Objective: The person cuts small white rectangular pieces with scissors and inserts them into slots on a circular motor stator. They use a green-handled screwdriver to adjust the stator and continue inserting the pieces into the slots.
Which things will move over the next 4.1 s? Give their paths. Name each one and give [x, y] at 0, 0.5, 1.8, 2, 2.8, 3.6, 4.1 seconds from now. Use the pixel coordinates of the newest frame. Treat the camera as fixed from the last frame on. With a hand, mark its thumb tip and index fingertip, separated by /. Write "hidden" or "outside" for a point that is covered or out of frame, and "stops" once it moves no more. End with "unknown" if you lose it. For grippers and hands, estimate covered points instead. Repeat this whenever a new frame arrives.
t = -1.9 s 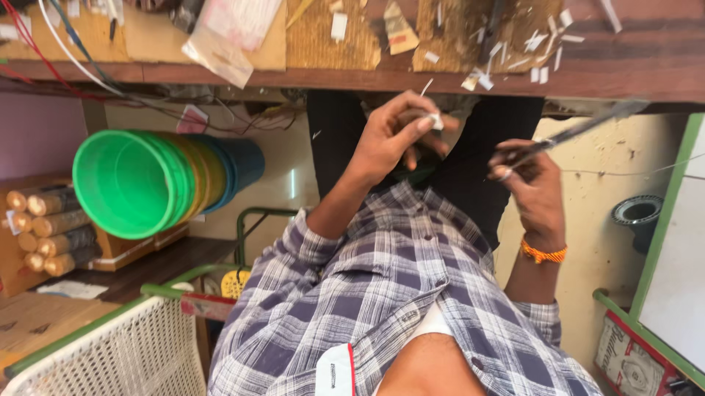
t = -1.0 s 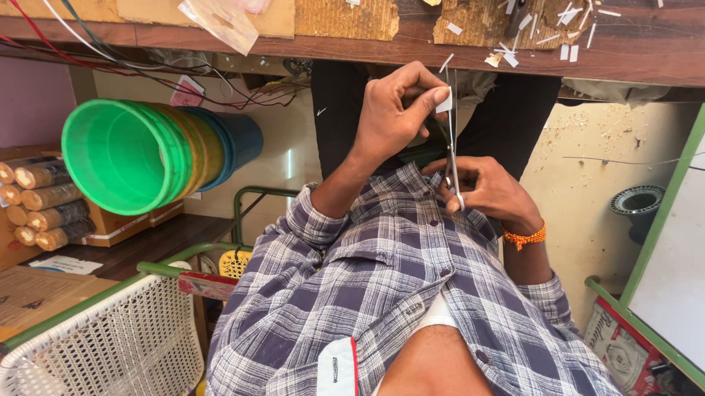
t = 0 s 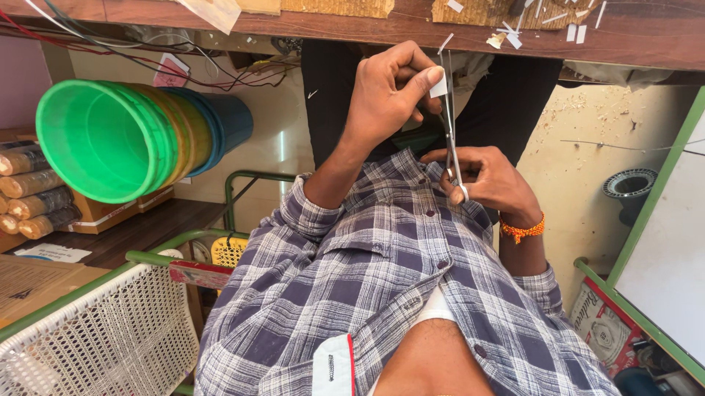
long steel scissors: [451, 132] [449, 131] [585, 100] [546, 92] [507, 110] [530, 108] [508, 104]
small white rectangular piece: [438, 85] [435, 84] [452, 107] [452, 131] [469, 130] [461, 114] [451, 97]
left hand: [436, 70]/[432, 78] [434, 68]/[430, 78] [458, 113]/[459, 44] [460, 137]/[466, 61] [463, 130]/[464, 125] [461, 118]/[472, 103] [452, 89]/[457, 76]
right hand: [441, 200]/[429, 163] [446, 198]/[433, 163] [489, 139]/[506, 96] [468, 125]/[483, 99] [462, 131]/[485, 110] [467, 122]/[481, 110] [453, 130]/[464, 102]

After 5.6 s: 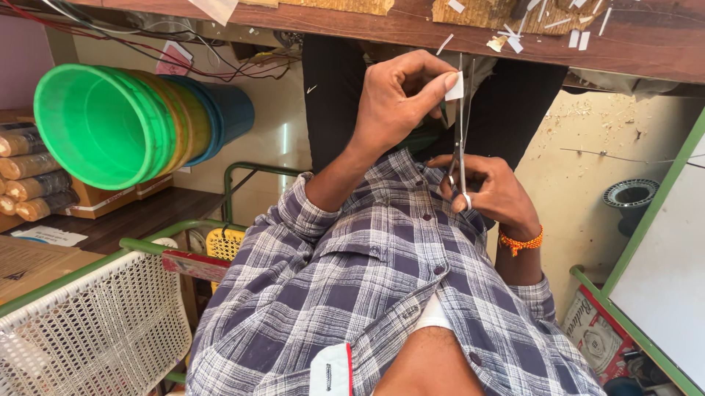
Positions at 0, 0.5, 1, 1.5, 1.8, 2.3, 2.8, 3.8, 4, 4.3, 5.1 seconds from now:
long steel scissors: [460, 141] [460, 137] [461, 137] [468, 137] [566, 107] [459, 131] [458, 148] [456, 150] [455, 152] [458, 154] [474, 151]
small white rectangular piece: [454, 87] [449, 85] [449, 86] [448, 77] [452, 63] [459, 75] [450, 90] [447, 91] [446, 92] [450, 92] [458, 83]
left hand: [453, 78]/[455, 76] [448, 75]/[449, 75] [446, 75]/[449, 79] [443, 65]/[445, 72] [442, 73]/[441, 70] [449, 74]/[455, 67] [443, 85]/[447, 84] [443, 84]/[444, 87] [444, 85]/[445, 86] [446, 86]/[445, 89] [457, 77]/[458, 75]
right hand: [447, 209]/[433, 168] [450, 204]/[441, 169] [450, 203]/[441, 170] [453, 196]/[444, 178] [512, 167]/[493, 126] [438, 197]/[440, 153] [445, 209]/[447, 185] [444, 213]/[448, 195] [444, 214]/[448, 197] [444, 213]/[447, 197] [455, 207]/[461, 189]

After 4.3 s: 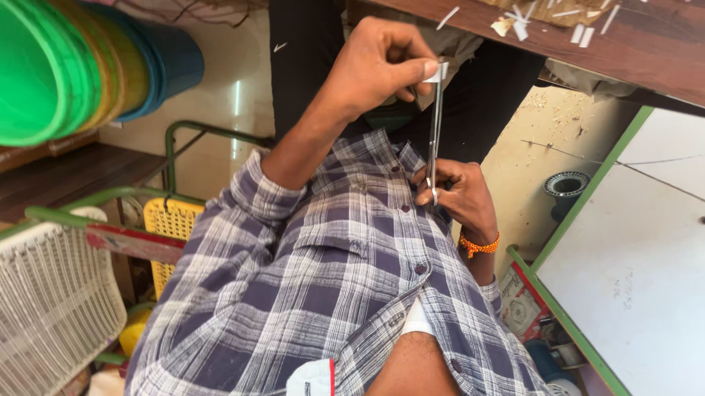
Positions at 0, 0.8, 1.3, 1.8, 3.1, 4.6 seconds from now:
long steel scissors: [434, 140] [450, 139] [687, 75] [702, 33] outside outside
small white rectangular piece: [436, 73] [448, 64] [435, 95] [438, 101] [467, 68] [478, 46]
left hand: [433, 65]/[431, 68] [447, 57]/[448, 55] [434, 92]/[433, 89] [430, 99]/[436, 92] [460, 64]/[462, 61] [467, 58]/[468, 43]
right hand: [412, 199]/[416, 182] [424, 193]/[431, 174] [623, 128]/[664, 123] [663, 99]/[677, 84] [469, 73]/[478, 69] [484, 45]/[491, 24]

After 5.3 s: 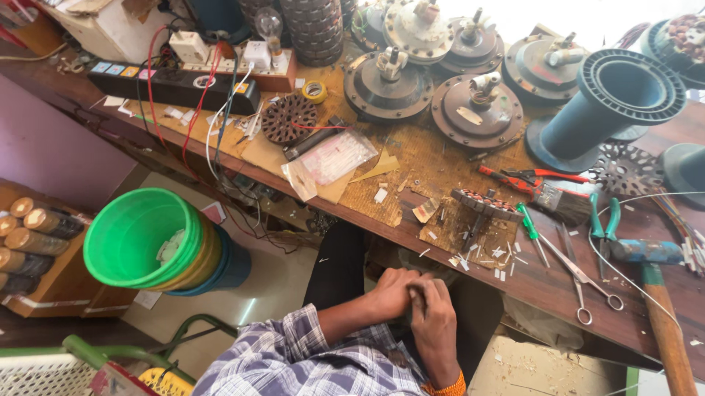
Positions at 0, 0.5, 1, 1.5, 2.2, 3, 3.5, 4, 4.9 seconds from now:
small white rectangular piece: hidden hidden hidden [420, 280] [427, 310] [419, 294] [414, 291] [420, 290] [422, 290]
left hand: [427, 291]/[428, 284] [425, 299]/[426, 294] [405, 323]/[404, 323] [424, 276]/[426, 274] [424, 307]/[422, 307] [416, 295]/[418, 294] [411, 290]/[413, 288] [416, 291]/[416, 289] [416, 289]/[419, 287]
right hand: [420, 286]/[421, 279] [395, 288]/[395, 280] [386, 257]/[388, 253] [441, 289]/[438, 282] [428, 312]/[432, 310] [420, 299]/[424, 296] [418, 297]/[421, 289] [425, 295]/[424, 287] [425, 294]/[426, 289]

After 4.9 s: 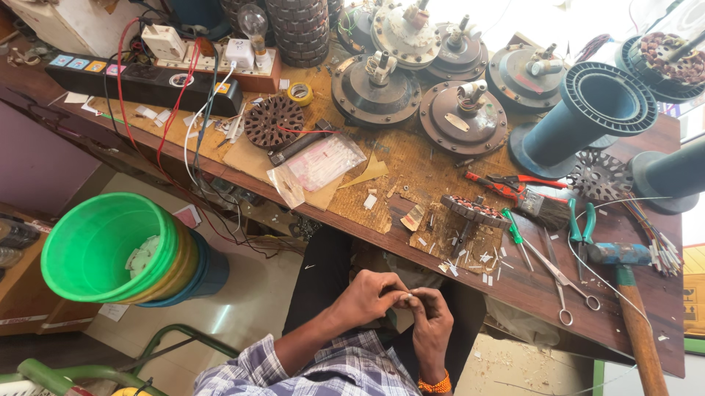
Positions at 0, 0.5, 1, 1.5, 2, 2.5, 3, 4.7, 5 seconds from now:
small white rectangular piece: [410, 295] [408, 304] [395, 331] [419, 322] [510, 262] stops
copper-wound circular stator with shaft: [475, 212] [475, 212] [475, 212] [475, 212] [488, 217] [472, 220] [478, 235] stops
green-handled screwdriver: [517, 238] [517, 238] [517, 238] [517, 238] [515, 234] [578, 242] [559, 253] [562, 262] [532, 244]
left hand: [405, 294]/[408, 292] [406, 314]/[405, 300] [391, 341]/[382, 328] [414, 328]/[417, 315] [483, 220]/[499, 206] [474, 229]/[478, 210] [482, 247]/[488, 228] [478, 248]/[484, 221] [479, 249]/[485, 223]
right hand: [411, 297]/[412, 293] [411, 304]/[410, 305] [395, 336]/[393, 341] [423, 324]/[422, 325] [512, 238]/[525, 243] [567, 240]/[580, 225] [561, 258]/[577, 244] [555, 258]/[581, 252] [528, 243]/[549, 236]

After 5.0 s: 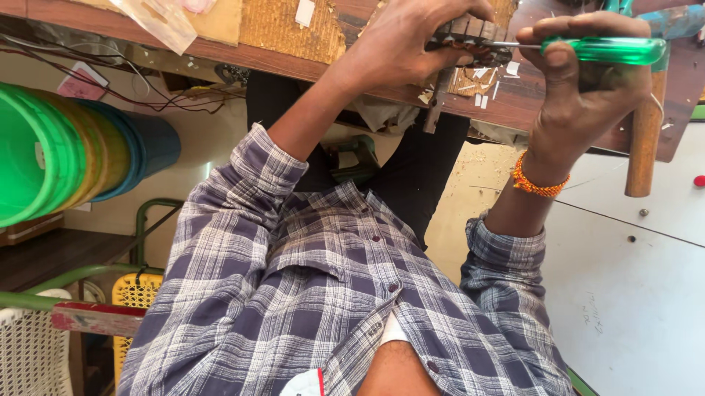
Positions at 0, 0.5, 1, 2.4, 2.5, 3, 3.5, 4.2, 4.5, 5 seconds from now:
small white rectangular piece: [512, 68] [512, 68] [512, 68] [512, 68] [512, 68] [512, 68] [511, 69] [502, 66] [500, 66] [495, 66]
copper-wound circular stator with shaft: [467, 42] [462, 44] [460, 45] [465, 38] [466, 41] [445, 41] [444, 42] [448, 39] [455, 40] [457, 43]
green-handled screwdriver: [573, 48] [542, 57] [534, 75] [538, 87] [533, 100] [559, 55] [553, 49] [545, 41] stops
left hand: [471, 57]/[483, 14] [473, 60]/[484, 20] [469, 61]/[480, 26] [466, 55]/[468, 19] [467, 55]/[468, 19] [437, 55]/[445, 15] [433, 56]/[437, 20] [442, 50]/[450, 17] [452, 50]/[461, 16] [463, 57]/[463, 26]
right hand: [551, 41]/[584, 21] [522, 53]/[546, 33] [517, 69]/[541, 52] [525, 73]/[539, 63] [518, 82]/[531, 73] [557, 52]/[562, 44] [514, 77]/[515, 66] [503, 73]/[501, 63] [540, 58]/[540, 55] [492, 64]/[501, 62]

